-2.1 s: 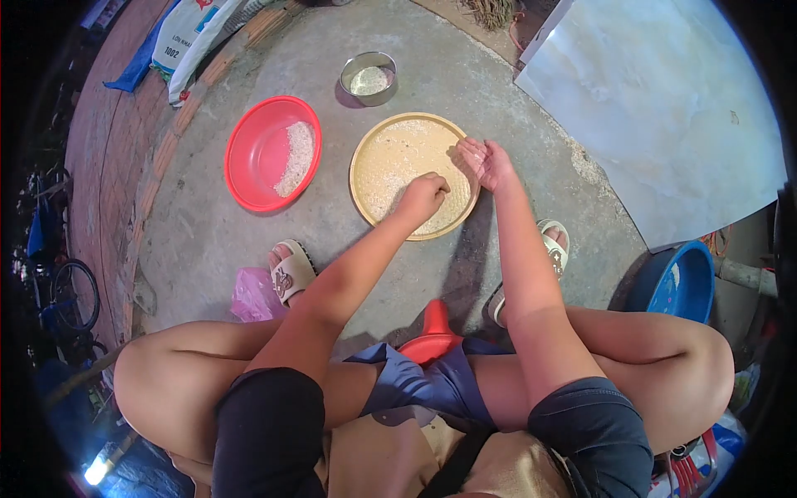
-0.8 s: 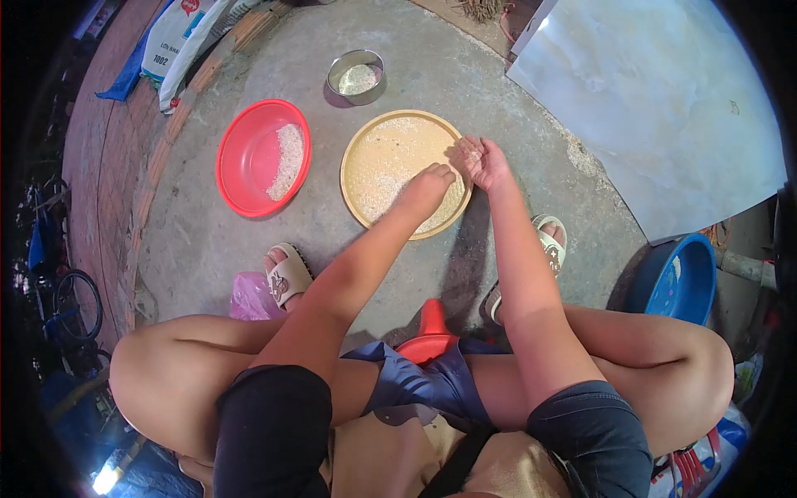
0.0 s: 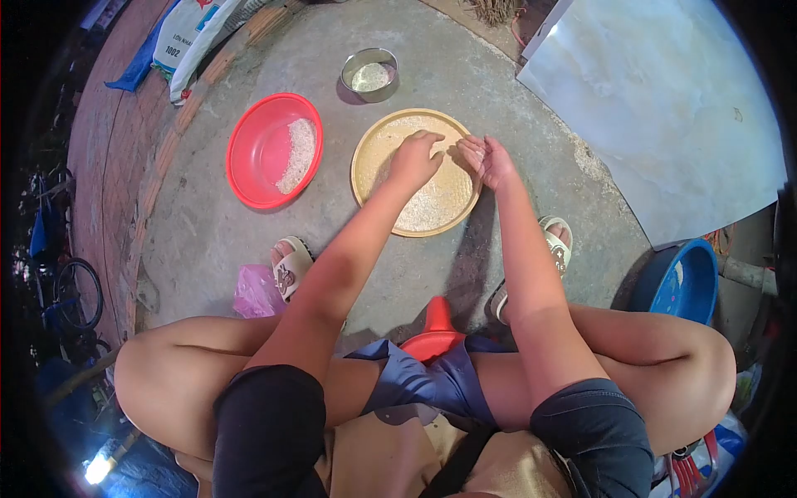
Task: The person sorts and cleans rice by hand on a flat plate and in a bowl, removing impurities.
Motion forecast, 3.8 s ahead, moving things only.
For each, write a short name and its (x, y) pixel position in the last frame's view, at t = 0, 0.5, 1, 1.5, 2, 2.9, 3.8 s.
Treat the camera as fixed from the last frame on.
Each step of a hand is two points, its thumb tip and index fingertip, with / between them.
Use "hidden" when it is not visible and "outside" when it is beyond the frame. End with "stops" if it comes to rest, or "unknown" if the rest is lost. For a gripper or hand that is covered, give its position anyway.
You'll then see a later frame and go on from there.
small handful of rice grains: (479, 157) (481, 156) (477, 158) (477, 158) (479, 160) (446, 156) hidden
left hand: (443, 156)/(444, 140) (447, 204)/(452, 199) (455, 161)/(454, 139) (441, 209)/(445, 202) (450, 172)/(454, 150) (420, 159)/(415, 138) (403, 181)/(395, 154)
right hand: (487, 136)/(465, 137) (487, 136)/(464, 136) (487, 138)/(464, 139) (488, 139)/(465, 138) (488, 137)/(465, 140) (452, 136)/(432, 136) (422, 115)/(427, 115)

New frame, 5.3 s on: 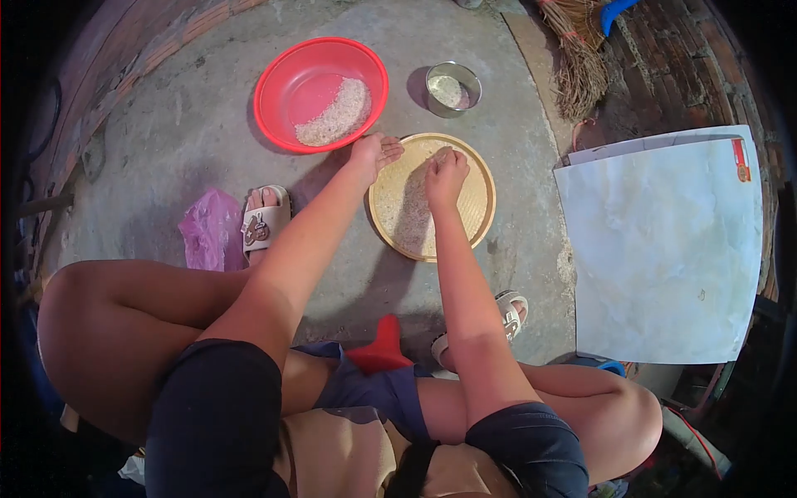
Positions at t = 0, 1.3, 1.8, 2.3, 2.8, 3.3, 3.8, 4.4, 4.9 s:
small handful of rice grains: hidden hidden hidden (394, 157) (390, 158) (391, 161) (400, 167) (412, 175) (405, 179)
left hand: (380, 133)/(395, 139) (374, 137)/(384, 142) (401, 143)/(413, 151) (394, 140)/(408, 146) (391, 141)/(403, 147) (394, 144)/(404, 149) (420, 158)/(431, 164) (416, 161)/(429, 167) (408, 165)/(418, 170)
right hand: (436, 163)/(448, 149) (389, 211)/(390, 197) (424, 176)/(424, 172) (419, 176)/(417, 169) (386, 216)/(379, 198) (392, 233)/(388, 222) (441, 175)/(440, 169) (435, 202)/(436, 189) (414, 249)/(412, 235)

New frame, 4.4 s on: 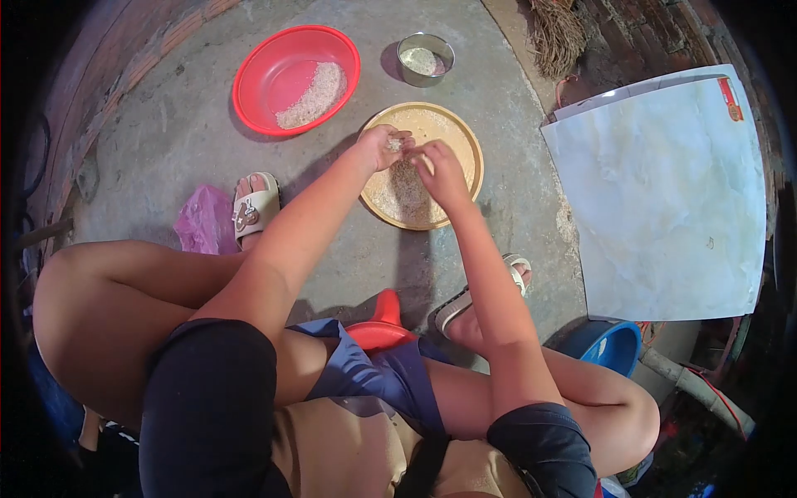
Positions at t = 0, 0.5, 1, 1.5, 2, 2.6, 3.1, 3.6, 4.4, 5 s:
small handful of rice grains: (394, 144) (387, 149) (397, 130) (408, 109) hidden hidden hidden hidden hidden hidden
left hand: (396, 130)/(409, 134) (389, 136)/(400, 139) (407, 140)/(419, 142) (405, 89)/(420, 91) (419, 155)/(416, 131) (435, 166)/(436, 161) (427, 137)/(424, 117) (448, 200)/(454, 197) (395, 151)/(398, 134) (441, 218)/(454, 211)
right hand: (416, 165)/(416, 152) (403, 217)/(399, 202) (414, 156)/(414, 148) (450, 172)/(460, 156) (467, 173)/(473, 162) (478, 150)/(465, 148) (490, 156)/(473, 153) (490, 159)/(472, 154) (482, 155)/(468, 151) (494, 163)/(478, 156)

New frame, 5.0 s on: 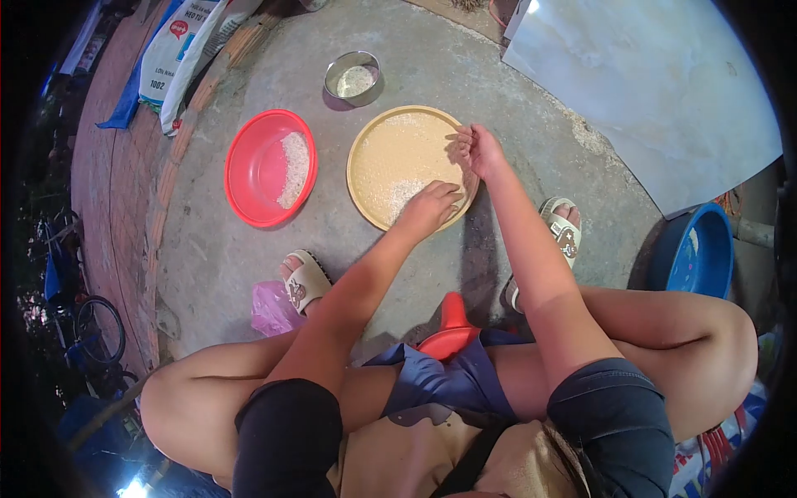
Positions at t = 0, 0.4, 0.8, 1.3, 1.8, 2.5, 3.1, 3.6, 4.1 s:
left hand: (452, 209)/(460, 195) (429, 171)/(428, 166) (442, 160)/(437, 138) (433, 191)/(437, 187) (431, 164)/(429, 152) (445, 175)/(447, 164) (447, 214)/(452, 208) (439, 149)/(431, 128) (449, 203)/(451, 196)
right hand: (475, 125)/(456, 128) (472, 123)/(451, 129) (465, 126)/(448, 137) (466, 125)/(451, 137) (458, 132)/(441, 142) (456, 134)/(437, 146) (458, 134)/(438, 143) (450, 139)/(434, 147) (449, 135)/(433, 138)

